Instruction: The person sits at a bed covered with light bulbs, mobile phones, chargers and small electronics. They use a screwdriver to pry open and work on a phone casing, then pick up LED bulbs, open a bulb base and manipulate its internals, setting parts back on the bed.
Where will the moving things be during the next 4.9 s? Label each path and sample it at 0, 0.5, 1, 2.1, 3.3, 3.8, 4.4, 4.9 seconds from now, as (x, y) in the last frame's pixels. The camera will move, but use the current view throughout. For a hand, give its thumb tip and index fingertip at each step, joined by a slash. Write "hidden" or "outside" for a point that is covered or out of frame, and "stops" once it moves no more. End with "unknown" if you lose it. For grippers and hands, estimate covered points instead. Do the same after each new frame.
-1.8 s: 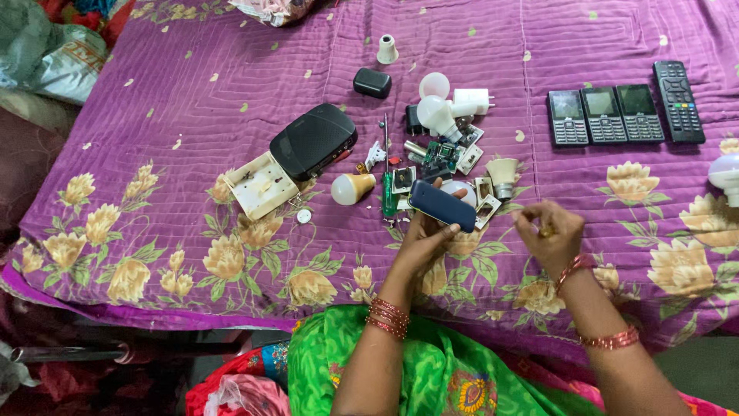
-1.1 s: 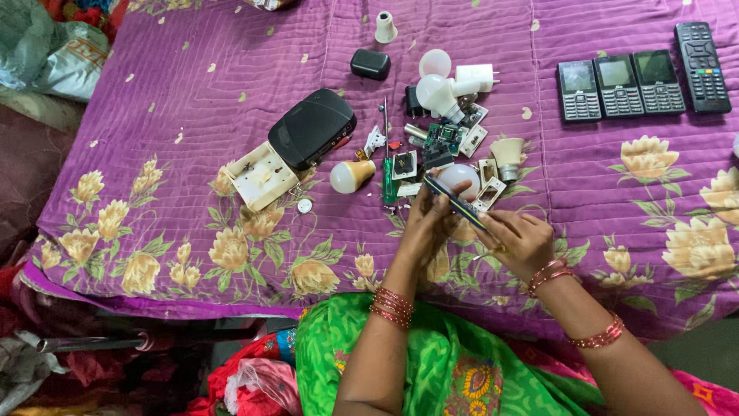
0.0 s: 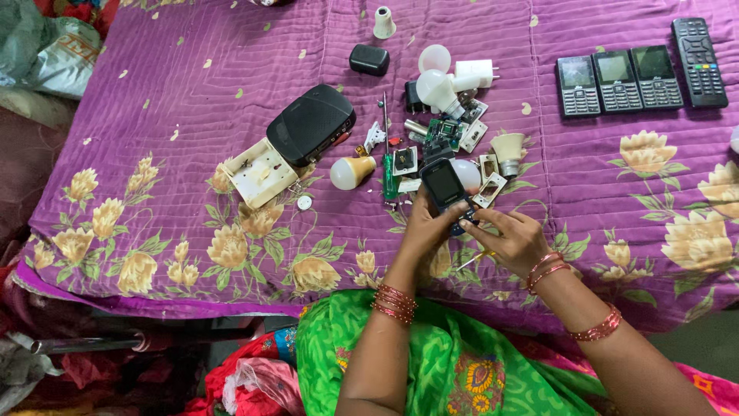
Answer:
dark blue keypad phone: (448, 194) (452, 192) (440, 196) (451, 191) (516, 153) (539, 120) (547, 88) (538, 95)
yellow tester screwdriver: (478, 257) (482, 253) (486, 246) hidden hidden (549, 155) (542, 123) hidden
left hand: (465, 202)/(453, 174) (456, 204)/(458, 180) (452, 192)/(450, 181) (453, 195)/(461, 184) (426, 184)/(434, 176) (429, 186)/(438, 180) stops
right hand: (480, 233)/(463, 223) (475, 233)/(466, 220) (468, 236)/(473, 213) (466, 234)/(475, 216) (541, 165)/(543, 158) (549, 155)/(552, 140) (542, 120)/(547, 110) (537, 129)/(539, 128)

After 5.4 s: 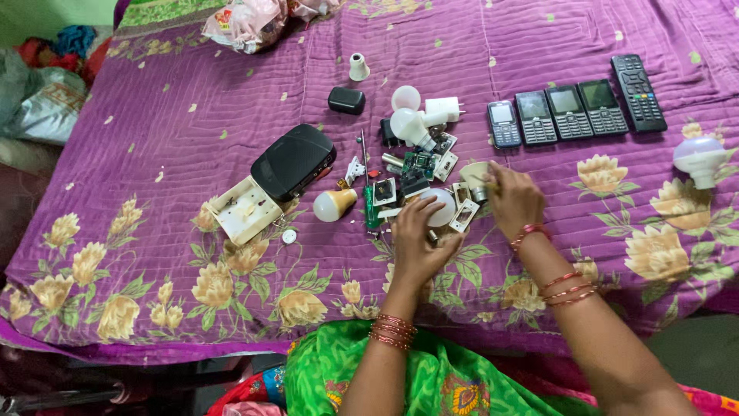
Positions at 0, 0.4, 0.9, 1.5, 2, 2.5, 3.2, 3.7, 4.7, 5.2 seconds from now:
yellow tester screwdriver: hidden hidden hidden (420, 113) hidden hidden (459, 213) (462, 214) (443, 207) (445, 205)
large frosted bulb dome: (438, 207) (422, 204) (395, 204) (394, 217) (395, 223) (398, 219) (393, 217) (392, 225) (342, 215) (340, 216)
cream bulb base with metal cap: (476, 179) (443, 164) (399, 182) (394, 190) stops
white LED bulb body: (419, 135) (419, 135) (419, 135) (428, 154) hidden hidden hidden hidden hidden hidden
white LED bulb diffuser globe: (405, 124) (405, 124) (405, 124) (411, 143) (373, 187) (361, 175) stops
small frosted bulb dome: (405, 98) (405, 98) (405, 98) (392, 110) (333, 122) stops
white plug charger: (442, 109) (442, 109) (442, 109) (406, 136) (379, 156) (378, 144) stops
black plug charger: (389, 132) (389, 132) (389, 132) (389, 132) (343, 158) (333, 153) stops
green-handled screwdriver: (369, 199) (369, 199) (356, 203) (350, 209) hidden hidden hidden hidden hidden hidden
green circuit board: (419, 164) (415, 160) (393, 152) (385, 160) hidden hidden hidden hidden hidden hidden
white rectangular switch frame: (464, 215) (455, 216) (444, 218) (429, 220) (429, 226) stops
white square socket plate: (385, 192) (379, 188) (356, 174) (335, 183) stops
white rectangular switch module: (446, 165) (447, 158) (418, 165) (405, 180) stops
left hand: (462, 238)/(442, 206) (431, 230)/(430, 201) (421, 227)/(411, 188) (436, 230)/(412, 191) (439, 238)/(411, 198) (410, 225)/(388, 201) (403, 222)/(384, 203) (373, 217)/(361, 203) (339, 226)/(311, 202) (328, 231)/(310, 206)
right hand: (486, 174)/(492, 167) (438, 193)/(433, 163) (410, 194)/(396, 167) (420, 110)/(420, 112) (376, 137)/(377, 138) (453, 206)/(457, 178) (451, 214)/(451, 206) (456, 212)/(458, 203) (452, 204)/(454, 194) (460, 204)/(460, 197)

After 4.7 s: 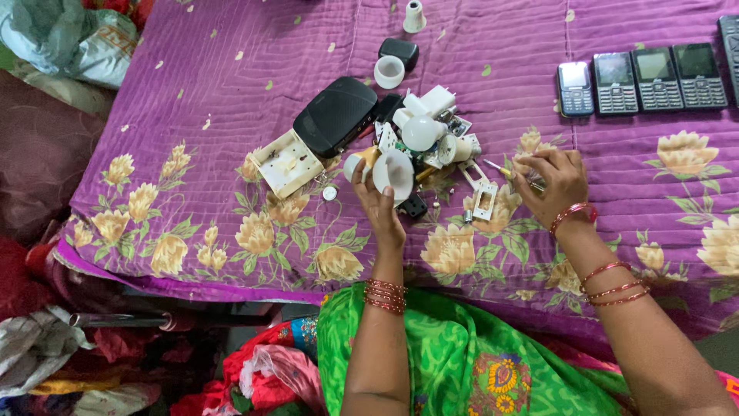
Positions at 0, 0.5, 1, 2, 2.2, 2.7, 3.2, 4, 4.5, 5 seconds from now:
large frosted bulb dome: (394, 176) (390, 176) (412, 168) (441, 176) (447, 175) (364, 182) (312, 201) (410, 178) (431, 185) (418, 176)
cream bulb base with metal cap: (455, 149) (455, 149) (455, 149) (486, 176) (481, 176) (469, 173) stops
white LED bulb body: hidden hidden hidden hidden hidden hidden (431, 143) (503, 145) (476, 169) (454, 202)
white LED bulb diffuser globe: (419, 133) (419, 133) (419, 133) (419, 133) (419, 133) (419, 133) (419, 133) (533, 142) (508, 167) (469, 200)
left hand: (390, 186)/(360, 159) (378, 191)/(359, 164) (433, 179)/(400, 156) (442, 185)/(427, 154) (453, 188)/(440, 155) (350, 195)/(336, 171) (287, 219)/(304, 184) (443, 194)/(409, 155) (468, 196)/(435, 152) (463, 209)/(456, 177)
right hand: (517, 173)/(522, 161) (527, 174)/(528, 165) (501, 192)/(507, 182) (481, 194)/(498, 172) (478, 196)/(489, 176) (471, 188)/(483, 169) (559, 143)/(581, 110) (517, 144)/(538, 122) (504, 172)/(511, 148) (453, 209)/(473, 172)

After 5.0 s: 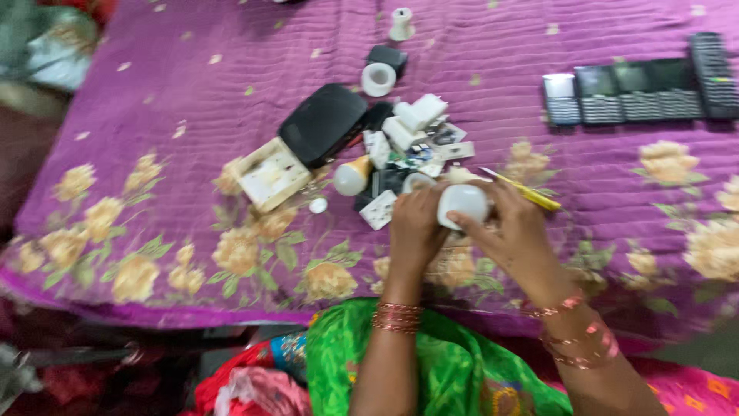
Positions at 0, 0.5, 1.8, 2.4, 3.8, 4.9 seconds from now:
yellow tester screwdriver: (525, 192) (525, 192) (525, 192) (525, 192) (499, 194) (494, 221)
white LED bulb body: (447, 209) (442, 218) (443, 214) (444, 215) (406, 171) (439, 192)
white LED bulb diffuser globe: (464, 207) (464, 217) (555, 190) stops
left hand: (455, 216)/(448, 184) (449, 223)/(450, 200) (456, 215)/(444, 194) (454, 213)/(445, 193) (409, 183)/(385, 147) (445, 208)/(427, 174)
right hand: (449, 217)/(467, 179) (465, 246)/(461, 199) (447, 230)/(448, 198) (443, 229)/(447, 204) (493, 197)/(490, 177) (497, 229)/(495, 211)

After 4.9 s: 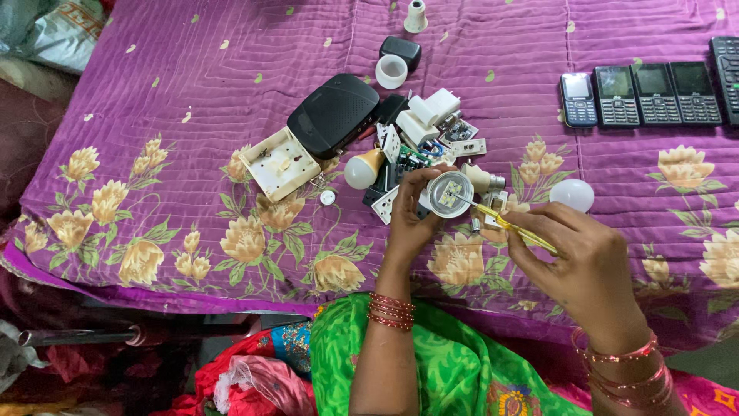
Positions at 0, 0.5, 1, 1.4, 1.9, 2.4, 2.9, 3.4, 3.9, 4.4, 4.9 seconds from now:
yellow tester screwdriver: (513, 226) (512, 228) (505, 222) (498, 216) (488, 225) (477, 221) (492, 218) (498, 216) (511, 215) (499, 212) (491, 228)
white LED bulb body: (450, 194) (455, 197) (438, 191) (449, 195) (456, 205) (429, 191) (429, 189) (429, 193) stops
left hand: (455, 210)/(439, 176) (459, 211)/(448, 179) (447, 203)/(432, 171) (448, 201)/(447, 176) (446, 208)/(463, 179) (424, 201)/(427, 174) (439, 200)/(425, 172) (443, 202)/(422, 169) (435, 204)/(433, 172) (441, 202)/(436, 174) (450, 201)/(438, 176)
right hand: (511, 235)/(510, 216) (510, 238)/(509, 218) (517, 237)/(510, 220) (513, 234)/(504, 220) (498, 238)/(494, 221) (478, 231)/(472, 213) (490, 230)/(486, 203) (498, 226)/(490, 201) (509, 224)/(507, 201) (503, 224)/(497, 202) (495, 238)/(494, 217)

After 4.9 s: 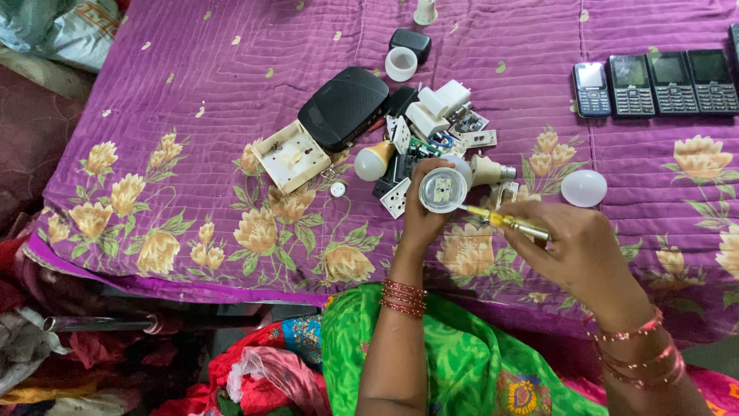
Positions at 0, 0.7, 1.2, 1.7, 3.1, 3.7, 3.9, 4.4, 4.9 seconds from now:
yellow tester screwdriver: (503, 221) (496, 229) (511, 230) (507, 235) (519, 210) (537, 222) (532, 222) (530, 216) (527, 216)
white LED bulb body: (442, 190) (448, 192) (451, 199) (460, 204) (440, 195) (462, 201) stops
left hand: (461, 195)/(450, 170) (462, 197)/(452, 170) (463, 197)/(455, 176) (469, 203)/(464, 181) (471, 194)/(433, 174) (478, 212)/(462, 184) (470, 203)/(457, 182) (475, 207)/(463, 185) (475, 208)/(465, 185)
right hand: (507, 232)/(506, 211) (501, 241)/(502, 222) (515, 243)/(513, 225) (506, 245)/(510, 230) (517, 219)/(518, 201) (542, 236)/(540, 215) (538, 237)/(536, 214) (536, 233)/(533, 212) (534, 230)/(530, 210)

